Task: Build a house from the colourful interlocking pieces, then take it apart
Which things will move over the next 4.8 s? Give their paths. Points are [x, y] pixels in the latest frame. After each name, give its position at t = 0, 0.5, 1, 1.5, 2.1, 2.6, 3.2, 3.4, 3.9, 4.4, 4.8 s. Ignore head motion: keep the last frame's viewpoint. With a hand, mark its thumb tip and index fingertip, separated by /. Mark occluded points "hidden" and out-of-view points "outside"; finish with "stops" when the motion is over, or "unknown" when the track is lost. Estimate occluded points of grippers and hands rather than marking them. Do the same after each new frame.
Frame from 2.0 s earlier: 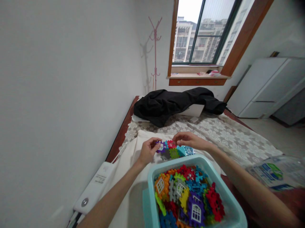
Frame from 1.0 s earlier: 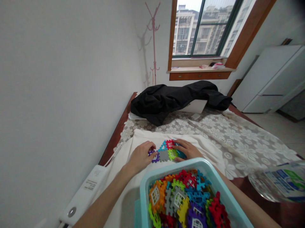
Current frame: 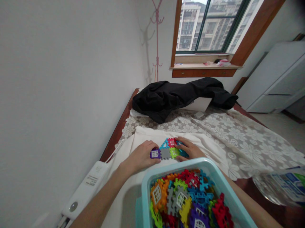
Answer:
purple tile with white window: [155, 154] [154, 153] [155, 153] [156, 155] [156, 155] [155, 153] [152, 152] [154, 153] [155, 155] [155, 149] [152, 148]
multicoloured house-shaped panel of interlocked tiles: [173, 150] [173, 150] [173, 150] [173, 150] [173, 150] [173, 150] [173, 150] [173, 150] [173, 150] [172, 147] [170, 144]
left hand: [159, 163]/[159, 152] [151, 158]/[162, 150] [156, 162]/[159, 150] [158, 162]/[161, 155] [157, 161]/[161, 155] [155, 160]/[159, 151] [153, 161]/[157, 146] [155, 160]/[156, 150] [156, 162]/[158, 149] [155, 155]/[159, 145] [152, 153]/[156, 145]
right hand: [177, 157]/[174, 147] [176, 157]/[174, 147] [176, 157]/[174, 147] [177, 157]/[174, 147] [177, 156]/[174, 147] [177, 156]/[174, 147] [177, 157]/[174, 147] [178, 157]/[174, 147] [196, 139]/[190, 136] [191, 154]/[188, 143] [188, 151]/[187, 141]

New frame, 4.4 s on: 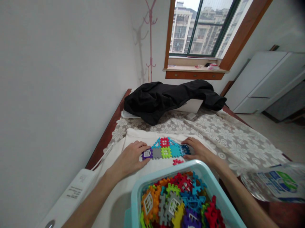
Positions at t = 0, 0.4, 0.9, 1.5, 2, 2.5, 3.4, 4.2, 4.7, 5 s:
purple tile with white window: [147, 153] [144, 152] [144, 152] [146, 152] [144, 151] [146, 150] [143, 151] [141, 143] [147, 148] [145, 151]
left hand: [148, 159]/[152, 149] [145, 157]/[148, 148] [146, 159]/[149, 148] [147, 159]/[147, 149] [145, 156]/[148, 147] [148, 157]/[157, 151] [145, 158]/[146, 146] [143, 149]/[144, 138] [145, 152]/[147, 144] [145, 157]/[149, 146]
right hand: [184, 156]/[181, 145] [182, 154]/[180, 144] [182, 154]/[180, 144] [180, 155]/[178, 145] [181, 156]/[179, 144] [179, 156]/[178, 144] [176, 157]/[170, 150] [176, 156]/[171, 145] stops

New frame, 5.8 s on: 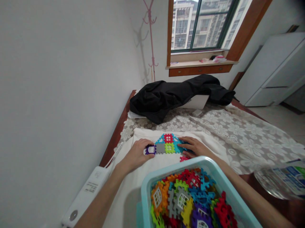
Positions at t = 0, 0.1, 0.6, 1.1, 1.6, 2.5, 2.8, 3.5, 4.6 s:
left hand: [153, 156]/[155, 146] [153, 156]/[155, 146] [153, 157]/[154, 144] [150, 155]/[152, 144] [146, 151]/[152, 143] [152, 158]/[154, 147] [153, 156]/[154, 146] [155, 155]/[154, 146] [152, 153]/[154, 145]
right hand: [183, 153]/[177, 146] [183, 153]/[177, 147] [183, 152]/[177, 147] [183, 153]/[177, 146] [182, 153]/[177, 146] [183, 153]/[177, 146] [183, 153]/[177, 146] [183, 153]/[177, 146] [183, 153]/[180, 140]

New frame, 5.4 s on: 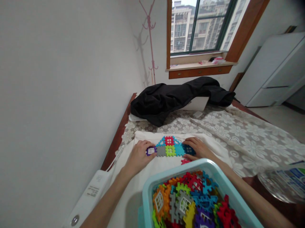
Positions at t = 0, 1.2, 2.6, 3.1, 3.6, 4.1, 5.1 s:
dark blue window tile: [189, 150] [192, 144] [192, 146] [191, 148] [192, 148] [191, 149] [190, 147]
left hand: [156, 154]/[156, 147] [154, 150]/[154, 145] [155, 149]/[157, 147] [159, 152]/[158, 144] [158, 159]/[155, 144] [159, 159]/[155, 151] [161, 158]/[155, 151]
right hand: [184, 156]/[182, 144] [190, 145]/[188, 141] [186, 147]/[185, 146] [186, 149]/[183, 148] [186, 150]/[183, 148] [185, 150]/[184, 151] [187, 149]/[185, 145]

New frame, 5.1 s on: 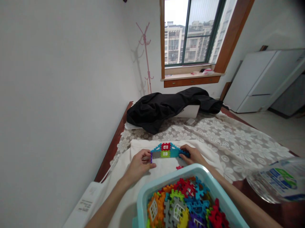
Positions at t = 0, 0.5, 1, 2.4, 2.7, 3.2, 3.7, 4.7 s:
purple tile with white window: [151, 158] [154, 159] [153, 158] [156, 158] [157, 160] [156, 161] [158, 161] [154, 167]
dark blue window tile: [185, 153] [184, 154] hidden [176, 153] [176, 155] [177, 156] [176, 154] [179, 153]
left hand: [156, 166]/[150, 159] [159, 167]/[152, 160] [157, 164]/[152, 159] [156, 164]/[155, 161] [152, 161]/[152, 162] [151, 160]/[151, 160] [154, 160]/[151, 158] [152, 165]/[154, 151]

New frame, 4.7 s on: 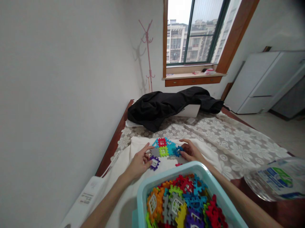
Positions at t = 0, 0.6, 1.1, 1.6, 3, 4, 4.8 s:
purple tile with white window: [154, 163] [151, 160] [148, 162] [145, 159] stops
multicoloured house-shaped panel of interlocked tiles: [163, 148] [165, 157] [167, 158] [168, 159] stops
dark blue window tile: [178, 151] [179, 151] [177, 148] [163, 143] [164, 146] stops
left hand: [152, 162]/[154, 148] [148, 157]/[153, 149] [148, 161]/[158, 155] [148, 166]/[162, 157] [168, 173]/[172, 165] stops
right hand: [180, 153]/[179, 146] [179, 151]/[180, 151] [177, 146]/[180, 144] [162, 141]/[160, 140] [163, 143]/[160, 142] stops

